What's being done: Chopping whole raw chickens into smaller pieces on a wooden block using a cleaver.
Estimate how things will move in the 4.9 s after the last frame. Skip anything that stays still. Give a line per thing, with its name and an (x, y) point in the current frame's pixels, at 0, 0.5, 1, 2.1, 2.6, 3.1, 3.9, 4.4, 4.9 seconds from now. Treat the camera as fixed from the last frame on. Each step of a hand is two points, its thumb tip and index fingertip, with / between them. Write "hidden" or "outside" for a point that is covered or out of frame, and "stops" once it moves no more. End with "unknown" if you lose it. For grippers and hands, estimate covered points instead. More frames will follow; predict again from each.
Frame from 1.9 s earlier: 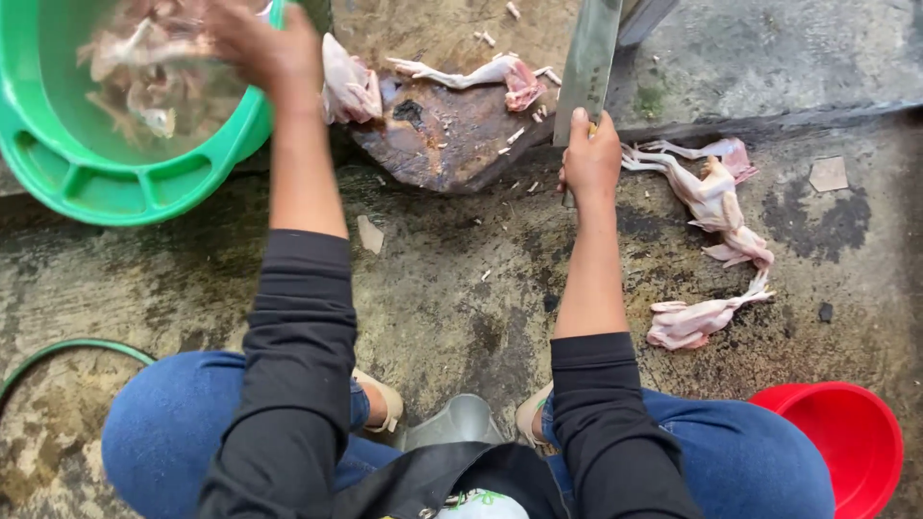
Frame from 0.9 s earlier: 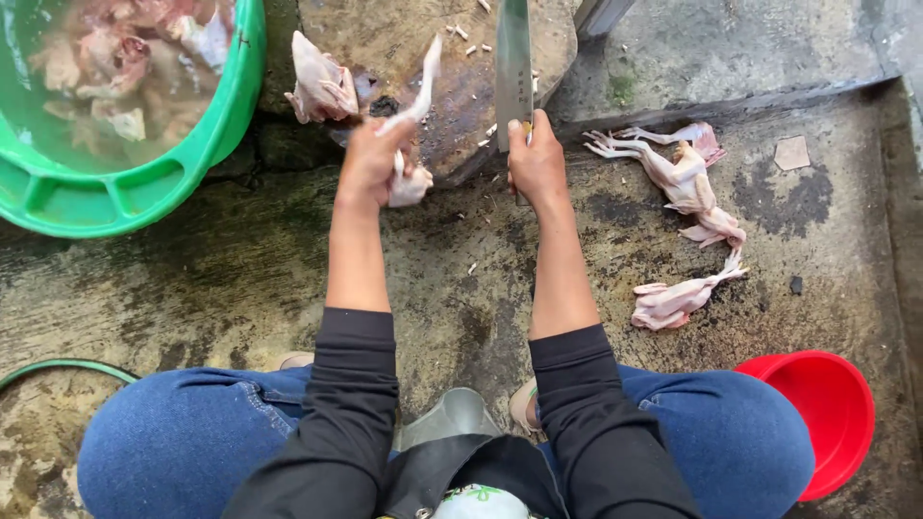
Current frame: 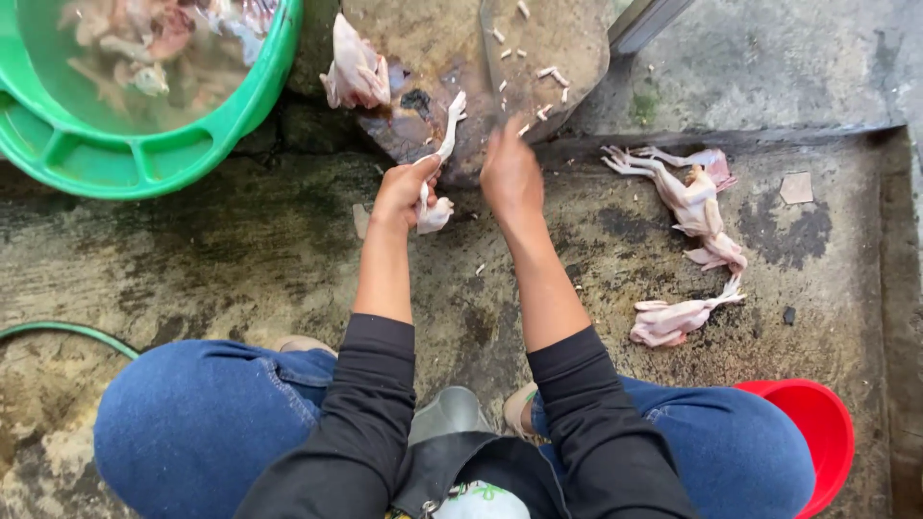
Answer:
steel cleaver: (493, 69) (459, 86) (455, 82) (543, 62) (552, 58) (500, 53) (474, 47) (474, 38) (476, 51)
raw chicken leg: (433, 170) (428, 122) (409, 134) (195, 19) hidden hidden hidden hidden hidden
raw chicken breast section: (355, 69) (355, 69) (355, 69) (355, 69) (340, 42) (464, 80) (452, 81) (448, 85) (433, 98)
left hand: (435, 153)/(437, 165) (436, 129)/(426, 116) (422, 131)/(421, 117) outside (353, 73)/(344, 53) (455, 98)/(458, 88) (442, 98)/(449, 88) (432, 93)/(440, 85) (416, 95)/(418, 90)
right hand: (505, 121)/(519, 115) (479, 130)/(487, 135) (471, 126)/(480, 131) (539, 109)/(544, 116) (543, 111)/(549, 116) (516, 106)/(517, 117) (490, 105)/(495, 109) (492, 82)/(495, 95) (491, 96)/(500, 98)

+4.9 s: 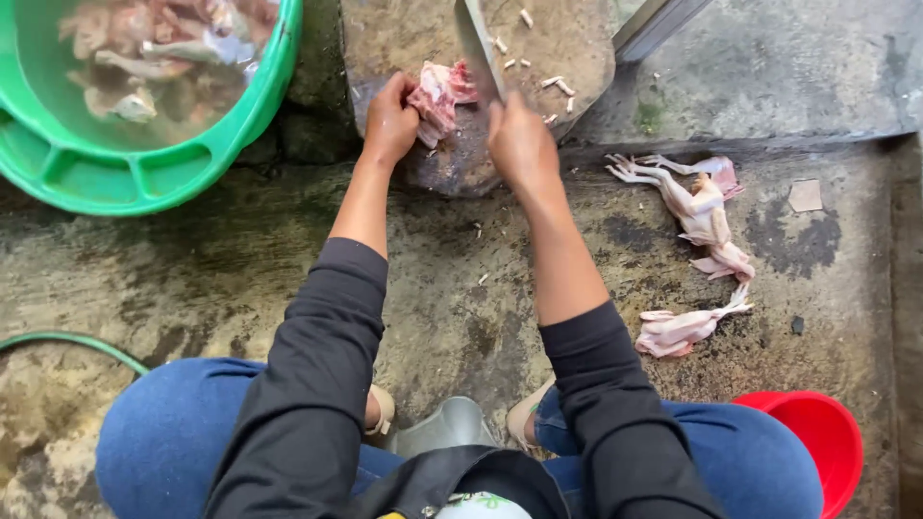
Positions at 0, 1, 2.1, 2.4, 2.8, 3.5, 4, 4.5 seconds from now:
steel cleaver: (480, 50) (511, 39) (532, 33) (505, 35) (467, 39) (728, 171) (722, 208) (743, 165)
raw chicken breast section: (437, 98) (391, 123) hidden hidden hidden hidden hidden hidden
plucked chicken body: (678, 332) (678, 332) hidden hidden (644, 345) (425, 224) stops
raw chicken leg with pink thigh: (714, 173) (714, 173) (714, 173) (714, 173) (714, 173) (714, 173) (627, 187) (543, 192)
half chicken with neck and foot: (699, 215) (699, 215) (699, 215) (699, 215) (699, 215) (688, 189) (645, 216) (569, 234)
left hand: (419, 94)/(421, 89) (371, 72)/(378, 81) (402, 36)/(405, 34) (621, 281)/(631, 263) (622, 300)/(620, 276) (628, 201)/(654, 155) (551, 224)/(546, 208) (509, 228)/(496, 234)
right hand: (496, 97)/(506, 98) (522, 82)/(522, 92) (563, 59)/(565, 55) (525, 72)/(520, 61) (508, 91)/(499, 81) (714, 208)/(707, 211) (708, 234)/(701, 241) (737, 214)/(726, 215)

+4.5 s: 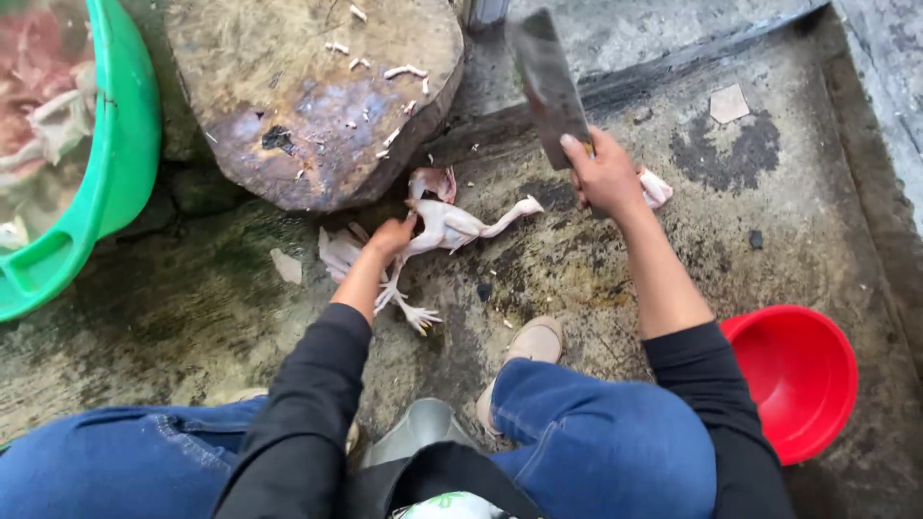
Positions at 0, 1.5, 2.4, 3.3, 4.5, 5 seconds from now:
steel cleaver: (548, 89) (273, 142) (236, 89) (226, 91) (209, 126) (246, 145)
raw chicken leg with pink thigh: (431, 183) (346, 219) (233, 183) outside hidden hidden
half chicken with neck and foot: (447, 225) (369, 281) stops
severed chicken foot: hidden hidden hidden (295, 157) (232, 219) (78, 227)
left hand: (416, 232)/(412, 242) (339, 228)/(316, 221) (212, 200)/(184, 196) outside (232, 218)/(220, 221) (91, 233)/(82, 230)
right hand: (566, 139)/(564, 141) (327, 164)/(338, 154) (287, 144)/(302, 139) (254, 108)/(275, 103) (253, 155)/(270, 147) (291, 174)/(308, 166)

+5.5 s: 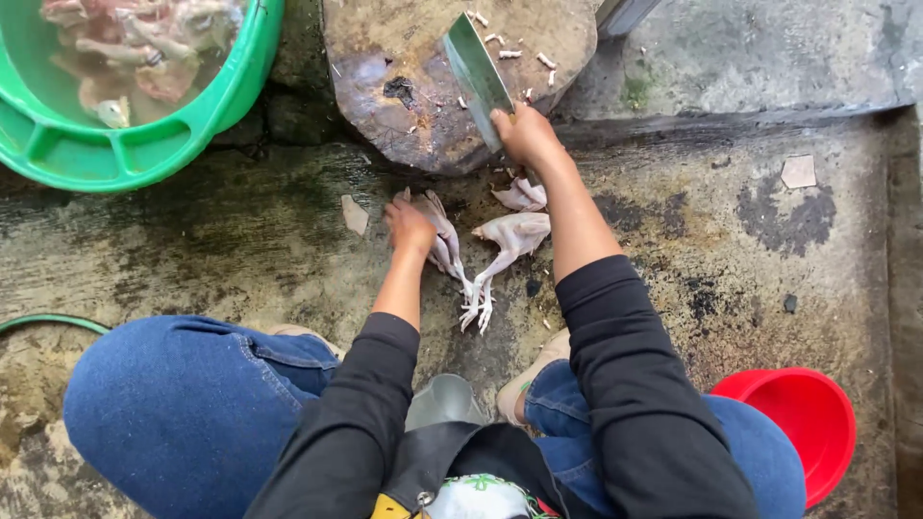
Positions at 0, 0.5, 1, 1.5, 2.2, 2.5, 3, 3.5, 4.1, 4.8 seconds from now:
steel cleaver: (476, 79) (485, 75) (626, 41) (409, 35) (440, 14) (448, 39) (445, 72) (447, 73) (511, 57) (475, 61)
plucked chicken body: (436, 234) (453, 252) (532, 59) (458, 56) (497, 56) (510, 65) (500, 61) (500, 61) (485, 67) (455, 53)
chicken neck and head: hidden hidden hidden hidden hidden (443, 126) (241, 57) hidden hidden hidden
left hand: (422, 210)/(409, 194) (443, 249)/(435, 250) (486, 34)/(498, 71) (440, 110)/(431, 103) (441, 125)/(432, 124) (441, 134)/(425, 128) (219, 32)/(247, 44) outside (485, 92)/(469, 62) (440, 94)/(431, 57)
right hand: (495, 110)/(507, 110) (499, 113)/(510, 116) (629, 11)/(631, 24) (459, 90)/(467, 88) (449, 68)/(460, 71) (476, 91)/(486, 85) (469, 117)/(476, 107) (471, 114)/(477, 104) (518, 116)/(529, 111) (495, 110)/(505, 105)

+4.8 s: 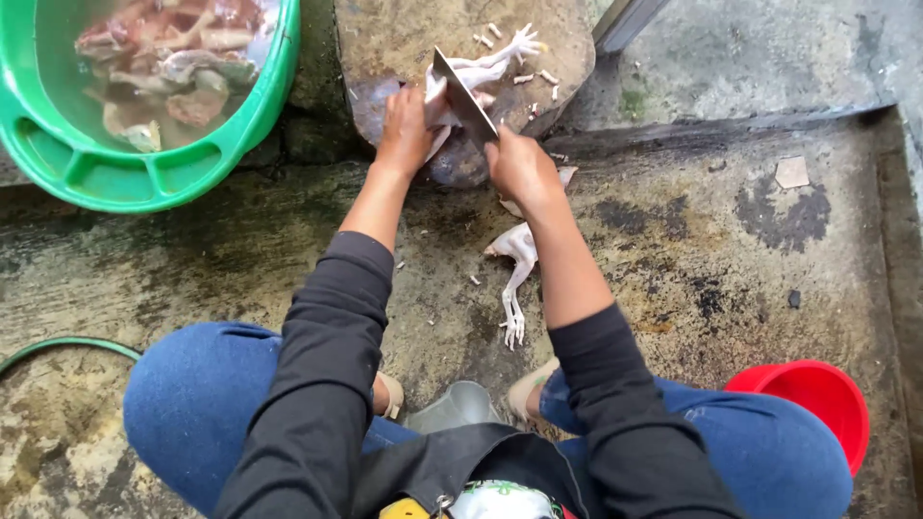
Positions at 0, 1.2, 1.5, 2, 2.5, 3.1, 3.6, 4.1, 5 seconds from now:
steel cleaver: (464, 98) (454, 61) (440, 103) (446, 70) (451, 151) (446, 116) (531, 155) (470, 71) (475, 101)
plucked chicken body: (444, 89) (431, 120) (427, 131) (418, 127) (377, 86) (332, 54) (374, 58) stops
raw chicken leg: hidden hidden hidden hidden (449, 56) (449, 56) (450, 62) (429, 109) (410, 121)
raw chicken leg: hidden hidden hidden hidden (459, 88) (459, 88) (488, 115) (458, 99) (518, 95)
left hand: (432, 128)/(421, 94) (428, 142)/(413, 114) (431, 144)/(414, 116) (424, 148)/(407, 117) (394, 86)/(366, 75) (357, 65)/(309, 43) (449, 84)/(436, 80) (439, 117)/(435, 123) (407, 120)/(394, 115)
right hand: (486, 142)/(495, 137) (469, 124)/(482, 118) (461, 137)/(470, 128) (463, 143)/(476, 141) (476, 189)/(486, 187) (470, 161)/(479, 162) (538, 201)/(542, 194) (480, 126)/(491, 130) (494, 152)/(505, 153)

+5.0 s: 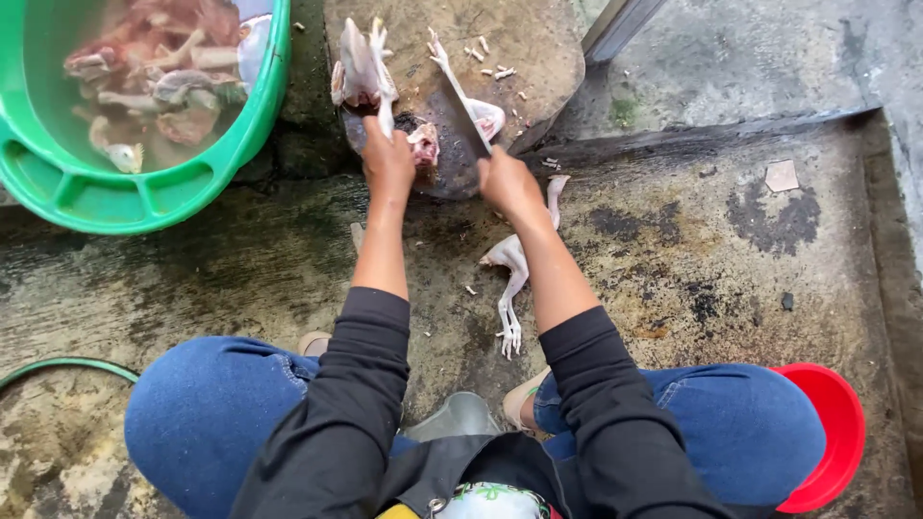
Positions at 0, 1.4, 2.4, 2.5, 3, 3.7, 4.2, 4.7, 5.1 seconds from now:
steel cleaver: (463, 112) (441, 124) (589, 83) (587, 83) (591, 89) (473, 95) (442, 64) (450, 59) (420, 124)
raw chicken leg: (401, 133) (420, 179) hidden hidden hidden hidden hidden hidden hidden
raw chicken leg: (480, 114) (480, 114) (480, 114) (480, 114) (458, 107) (412, 174) (412, 165) (388, 164) (351, 158)
left hand: (398, 132)/(385, 128) (425, 177)/(412, 171) (356, 28)/(336, 19) (466, 84)/(464, 56) (461, 116)/(454, 110) (413, 174)/(408, 185) (417, 168)/(400, 171) (385, 163)/(388, 164) (363, 165)/(360, 176)
right hand: (483, 160)/(493, 161) (462, 166)/(473, 168) (575, 129)/(570, 135) (573, 127)/(568, 136) (575, 133)/(571, 143) (483, 141)/(494, 143) (462, 142)/(472, 125) (466, 112)/(470, 121) (440, 165)/(450, 169)

